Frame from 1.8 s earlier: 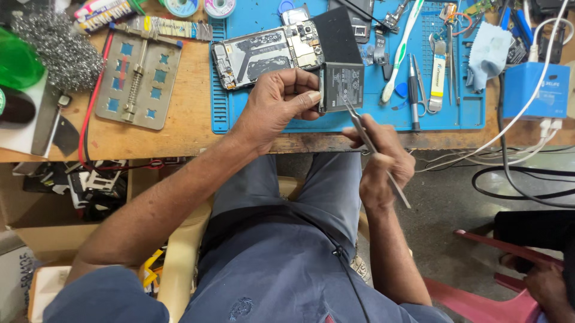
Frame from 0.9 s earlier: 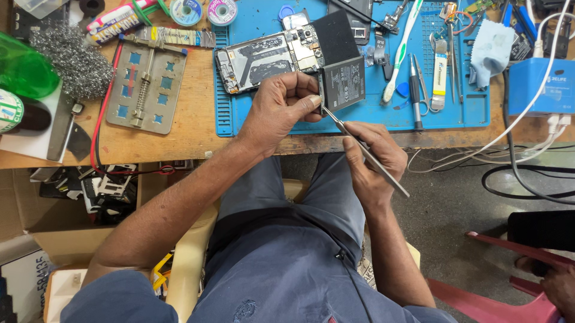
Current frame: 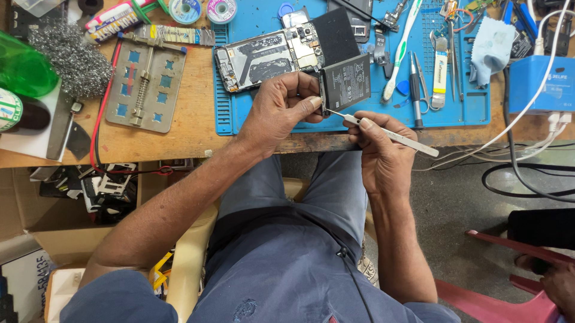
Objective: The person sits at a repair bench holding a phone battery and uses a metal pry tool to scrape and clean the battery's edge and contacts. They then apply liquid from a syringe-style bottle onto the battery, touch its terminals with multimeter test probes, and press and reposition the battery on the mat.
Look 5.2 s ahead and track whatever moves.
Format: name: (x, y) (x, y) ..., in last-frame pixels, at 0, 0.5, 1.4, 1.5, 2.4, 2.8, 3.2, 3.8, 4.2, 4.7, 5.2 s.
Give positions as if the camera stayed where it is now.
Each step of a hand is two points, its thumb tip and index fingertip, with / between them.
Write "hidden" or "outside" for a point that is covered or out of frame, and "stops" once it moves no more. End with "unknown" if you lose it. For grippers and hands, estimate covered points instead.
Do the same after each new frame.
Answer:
black phone battery: (346, 83) (340, 84) (343, 85) (343, 86) (350, 84) (353, 80) (355, 79) (357, 78) (358, 77) stops
metal tweezers (pry tool): (381, 131) (390, 146) (361, 158) (361, 158) (351, 160) (366, 158) (366, 153) (368, 149) stops
left hand: (320, 100)/(324, 93) (317, 98)/(321, 91) (319, 96)/(324, 90) (319, 96)/(324, 90) (319, 95)/(324, 89) (325, 94)/(328, 87) (328, 94)/(332, 88) (330, 93)/(333, 87) stops
right hand: (366, 122)/(361, 114) (371, 131)/(370, 117) (343, 140)/(346, 128) (343, 140)/(346, 128) (335, 143)/(337, 133) (352, 143)/(354, 128) (348, 136)/(353, 119) (351, 131)/(354, 118) stops

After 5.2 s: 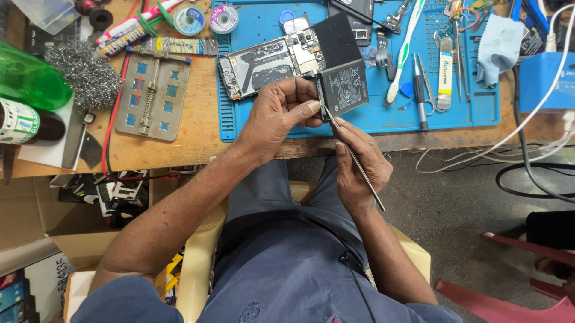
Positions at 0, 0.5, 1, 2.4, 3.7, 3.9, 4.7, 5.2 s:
black phone battery: (344, 89) (344, 89) (345, 89) (346, 100) (326, 104) (329, 101) (337, 101) (341, 87)
metal tweezers (pry tool): (354, 158) (361, 155) (357, 160) (383, 121) (380, 73) (381, 70) (386, 68) (418, 72)
left hand: (317, 104)/(321, 97) (316, 104)/(321, 97) (318, 105)/(322, 99) (320, 100)/(326, 96) (323, 76)/(328, 67) (328, 87)/(329, 55) (334, 86)/(340, 70) (338, 75)/(346, 55)
right hand: (337, 141)/(341, 128) (345, 142)/(346, 128) (340, 143)/(341, 132) (343, 128)/(367, 85) (348, 79)/(356, 65) (348, 77)/(356, 62) (354, 71)/(362, 60) (417, 64)/(400, 56)

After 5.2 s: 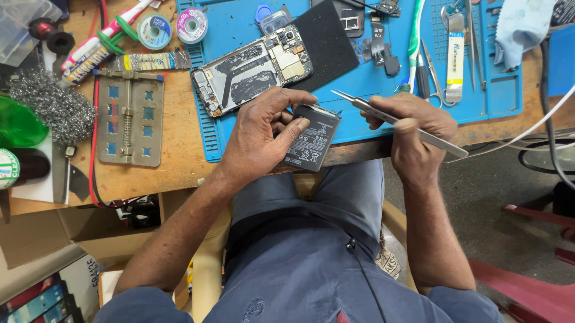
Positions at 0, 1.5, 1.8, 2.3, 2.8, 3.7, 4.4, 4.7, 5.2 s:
black phone battery: (311, 138) (326, 117) (327, 116) (328, 115) (347, 127) (336, 206) (334, 221) (334, 217) (336, 222)
metal tweezers (pry tool): (398, 123) (415, 125) (415, 124) (421, 113) (421, 127) (399, 196) (397, 215) (396, 211) (403, 220)
left hand: (307, 124)/(313, 102) (325, 147)/(333, 91) (325, 147)/(334, 88) (326, 149)/(337, 88) (345, 154)/(351, 87) (355, 186)/(349, 188) (355, 203)/(353, 202) (351, 197)/(348, 198) (351, 201)/(351, 203)
right hand: (395, 117)/(378, 99) (365, 113)/(367, 104) (365, 112)/(366, 103) (373, 106)/(371, 97) (391, 118)/(394, 105) (372, 193)/(383, 181) (369, 211)/(377, 195) (371, 211)/(378, 192) (376, 218)/(386, 204)

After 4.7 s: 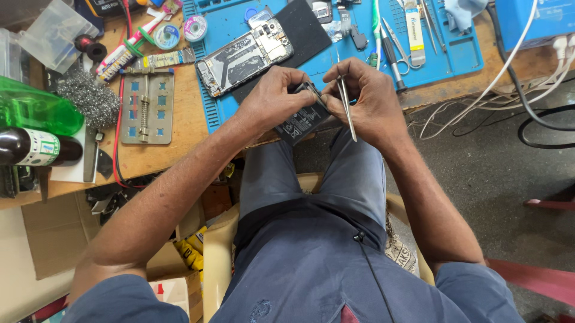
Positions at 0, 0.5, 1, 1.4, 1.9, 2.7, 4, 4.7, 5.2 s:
black phone battery: (299, 116) (299, 115) (290, 120) (291, 120) (295, 119) (295, 119) (287, 81) (277, 83) (281, 82)
metal tweezers (pry tool): (344, 97) (349, 100) (329, 102) (338, 99) (337, 103) (338, 94) (341, 74) (327, 68) (329, 66)
left hand: (311, 97)/(311, 103) (309, 96)/(310, 100) (307, 99)/(305, 103) (305, 104)/(306, 107) (307, 103)/(308, 106) (305, 100)/(305, 104) (296, 100)/(295, 67) (287, 107)/(290, 73) (289, 108)/(294, 75)
right hand: (325, 100)/(328, 82) (329, 103)/(334, 88) (317, 105)/(319, 93) (315, 106)/(319, 92) (322, 106)/(327, 92) (315, 100)/(319, 83) (318, 77)/(323, 71) (303, 82)/(307, 69) (305, 83)/(309, 68)

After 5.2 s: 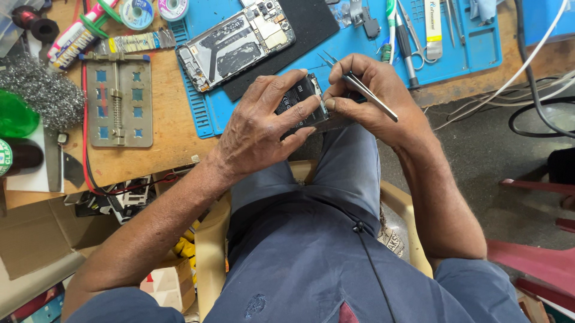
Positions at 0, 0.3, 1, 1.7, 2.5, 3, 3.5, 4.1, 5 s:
black phone battery: (300, 104) (301, 105) (294, 97) (292, 105) (289, 109) (288, 112) (291, 121) (291, 121) (289, 130)
metal tweezers (pry tool): (358, 85) (361, 84) (385, 85) (371, 117) (381, 90) (380, 80) (376, 73) (399, 82) (314, 105)
left hand: (308, 133)/(318, 99) (310, 131)/(313, 92) (302, 122)/(300, 71) (302, 126)/(305, 66) (301, 130)/(302, 72) (300, 133)/(300, 77) (300, 139)/(305, 85) (301, 140)/(305, 84) (299, 149)/(295, 98)
right hand: (327, 103)/(333, 85) (329, 103)/(335, 85) (379, 69)/(365, 45) (337, 110)/(339, 93) (347, 89)/(344, 83) (349, 80)/(344, 81) (362, 70)/(349, 75) (400, 72)/(380, 76) (315, 113)/(309, 96)

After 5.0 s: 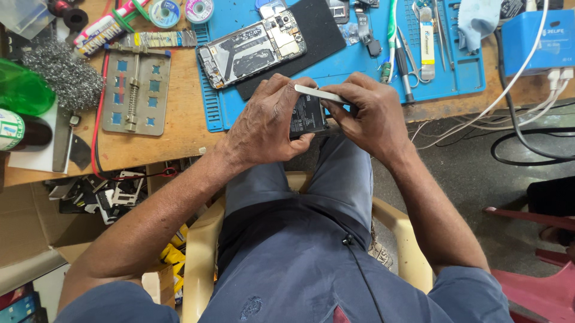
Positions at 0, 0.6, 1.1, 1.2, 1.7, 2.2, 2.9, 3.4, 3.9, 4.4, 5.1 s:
black phone battery: (302, 115) (299, 114) (300, 115) (300, 114) (300, 114) (301, 113) (302, 112) (303, 111) (303, 113) (302, 112) (302, 102)
metal tweezers (pry tool): (325, 96) (392, 71) (391, 69) (390, 69) (388, 70) (393, 76) (388, 74) (388, 83) stops
left hand: (308, 134)/(311, 84) (306, 136)/(310, 86) (306, 138)/(311, 88) (306, 136)/(311, 88) (306, 136)/(312, 89) (307, 135)/(313, 88) (307, 134)/(313, 86) (308, 133)/(315, 85) (306, 135)/(319, 86) (304, 133)/(317, 83) (306, 122)/(311, 72)
right hand: (325, 103)/(322, 87) (379, 67)/(356, 82) (385, 68)/(363, 75) (382, 69)/(360, 76) (375, 72)/(359, 75) (376, 79)/(361, 79) (378, 72)/(362, 78) (367, 81)/(363, 80) (366, 85)/(364, 83) (363, 89)/(361, 88) (362, 91)/(362, 91)

